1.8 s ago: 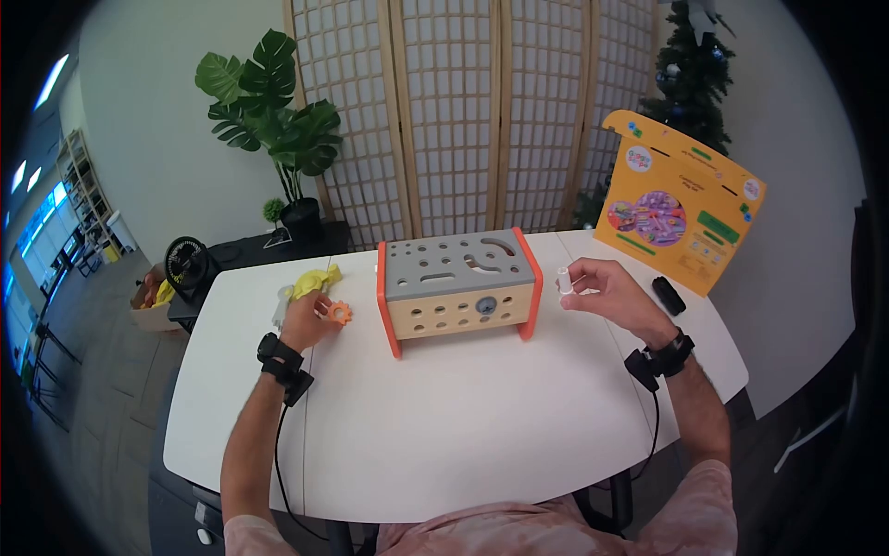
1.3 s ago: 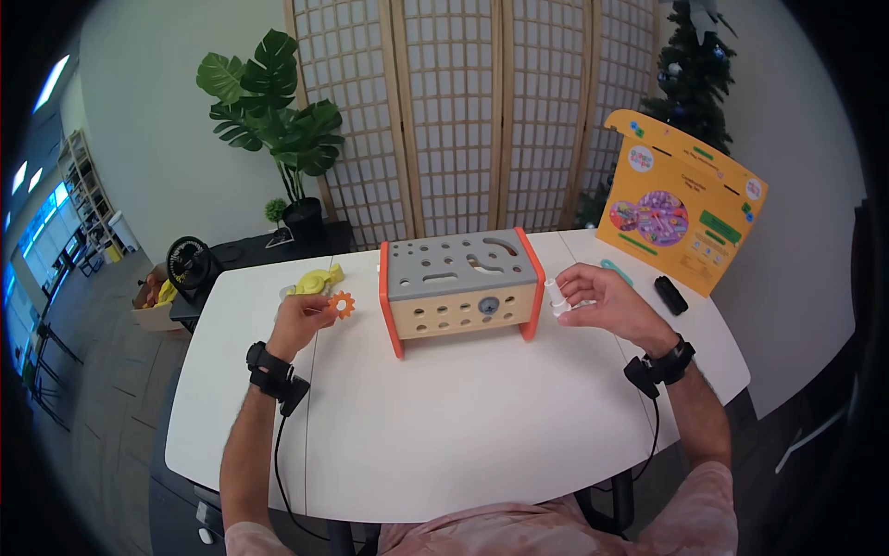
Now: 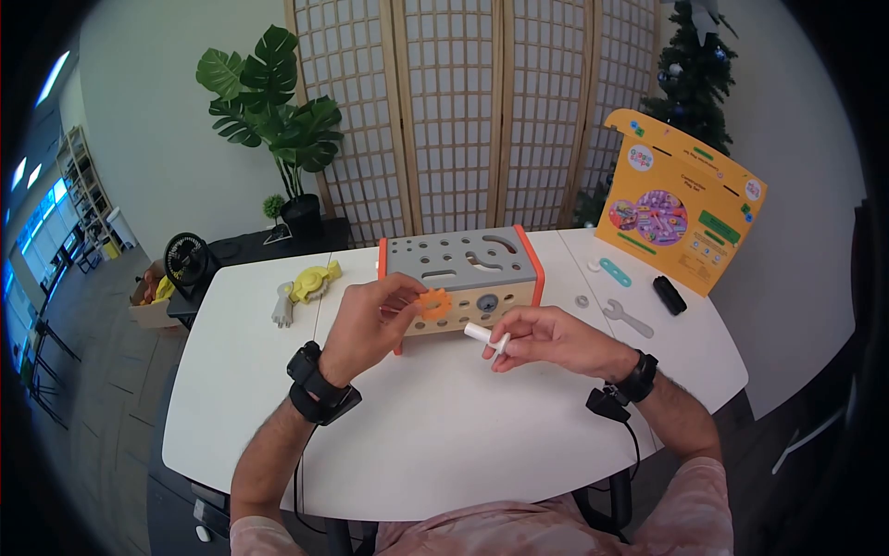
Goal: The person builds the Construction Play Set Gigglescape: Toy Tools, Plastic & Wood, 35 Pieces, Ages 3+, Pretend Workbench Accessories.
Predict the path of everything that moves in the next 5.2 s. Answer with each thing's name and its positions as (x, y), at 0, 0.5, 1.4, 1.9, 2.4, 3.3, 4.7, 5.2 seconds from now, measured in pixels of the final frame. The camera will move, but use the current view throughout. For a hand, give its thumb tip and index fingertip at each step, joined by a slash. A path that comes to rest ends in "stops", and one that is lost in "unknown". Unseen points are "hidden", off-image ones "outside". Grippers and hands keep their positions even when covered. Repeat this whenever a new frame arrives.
white toy bolt: (486, 338) (477, 340) (446, 324) stops
left hand: (417, 304)/(419, 289) (420, 310)/(419, 298) (423, 316)/(414, 295) (426, 335)/(426, 274) (435, 336)/(425, 276) (434, 325)/(427, 276) (429, 335)/(424, 276) (430, 335)/(425, 277)
right hand: (509, 342)/(491, 341) (491, 346)/(472, 340) (449, 336)/(439, 326) (446, 331)/(435, 322) (449, 327)/(459, 268) (444, 325)/(449, 272) (475, 332)/(488, 328) (490, 337)/(509, 339)

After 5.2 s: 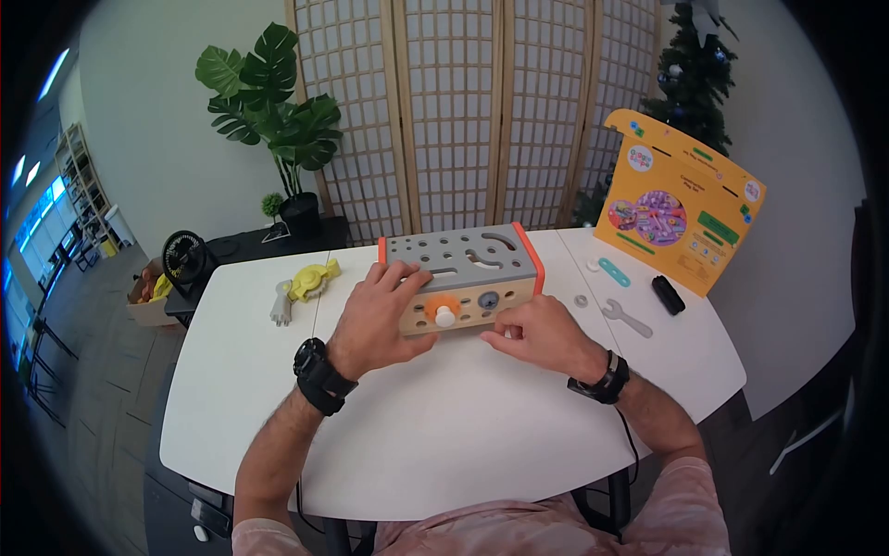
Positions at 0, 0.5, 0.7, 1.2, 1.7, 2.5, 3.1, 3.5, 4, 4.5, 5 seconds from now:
white toy bolt: (592, 265) (592, 265) (592, 265) (592, 265) (592, 265) (592, 265) (591, 253) (591, 245) (527, 237) (517, 252) (515, 254)
right hand: (490, 336)/(509, 337) (516, 330)/(531, 333) (540, 316)/(553, 321) (582, 295)/(595, 303) (581, 296)/(594, 304) (623, 261)/(625, 240) (602, 269)/(590, 264) (593, 253)/(592, 239) (519, 239)/(513, 230) (512, 256)/(507, 242) (517, 249)/(508, 239)

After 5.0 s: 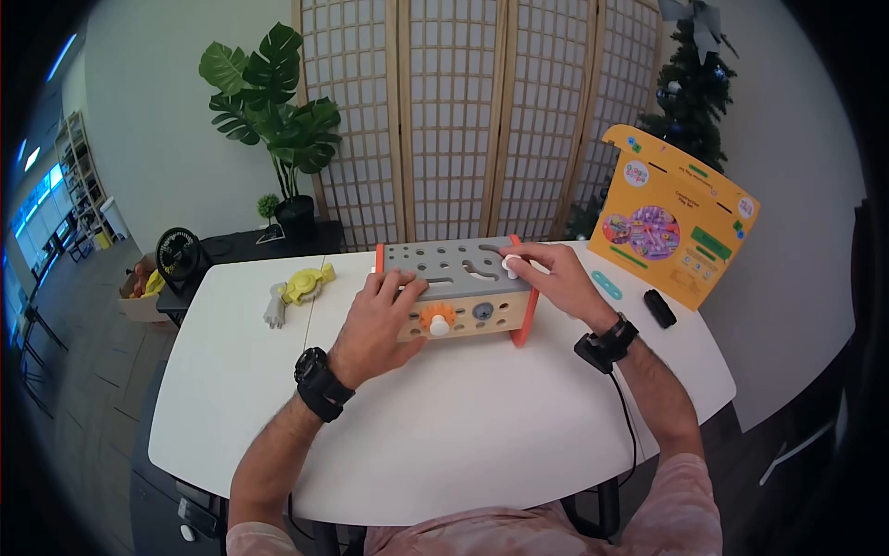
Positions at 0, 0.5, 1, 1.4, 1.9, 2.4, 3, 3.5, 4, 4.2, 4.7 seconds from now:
right hand: (513, 260)/(504, 250) (509, 258)/(519, 265) (526, 262)/(528, 263) (519, 285)/(519, 246) (512, 279)/(508, 258) (514, 268)/(515, 259) (511, 267)/(519, 259) (516, 278)/(518, 257) stops

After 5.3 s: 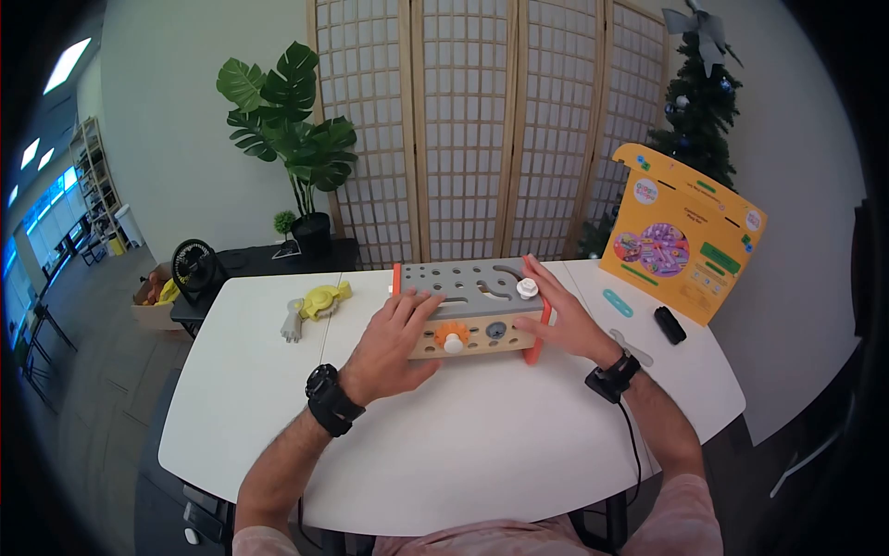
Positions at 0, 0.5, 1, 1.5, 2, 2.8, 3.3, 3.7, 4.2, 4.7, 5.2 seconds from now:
yellow and grey toy circular saw: (315, 303) (315, 303) (316, 295) (379, 223) (417, 239) (418, 252) (431, 254) stops
left hand: (435, 358)/(438, 294) (311, 299)/(298, 266) (303, 313)/(286, 315) (405, 242)/(406, 230) (416, 259)/(417, 235) (415, 268)/(413, 248) (423, 272)/(413, 251) (422, 272)/(410, 257) (404, 289)/(392, 263) (310, 306)/(299, 285) (318, 313)/(307, 289)

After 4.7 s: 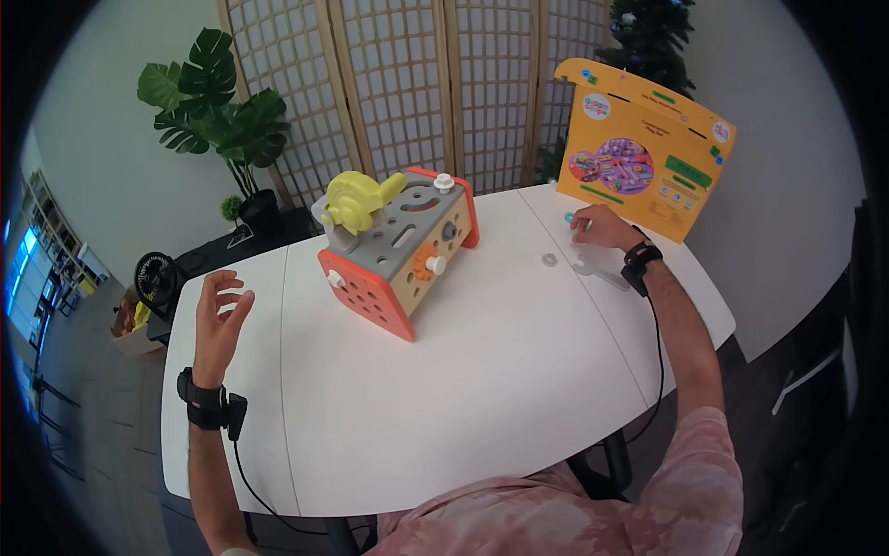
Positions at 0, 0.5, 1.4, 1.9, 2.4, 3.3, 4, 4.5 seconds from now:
teal three-hole strip: (574, 218) (581, 224) (372, 257) (372, 258) (374, 259) (379, 259) stops
left hand: (250, 290)/(237, 272) (259, 296)/(243, 274) (356, 284)/(345, 253) (359, 281)/(355, 263) (358, 280)/(353, 263) (356, 279)/(352, 262) (305, 294)/(304, 277) (312, 361)/(306, 356)
right hand: (577, 238)/(579, 229) (591, 229)/(593, 223) (426, 258)/(417, 241) (420, 258)/(406, 245) (418, 259)/(405, 245) (415, 259)/(406, 244) (514, 223)/(500, 211) (560, 277)/(539, 265)

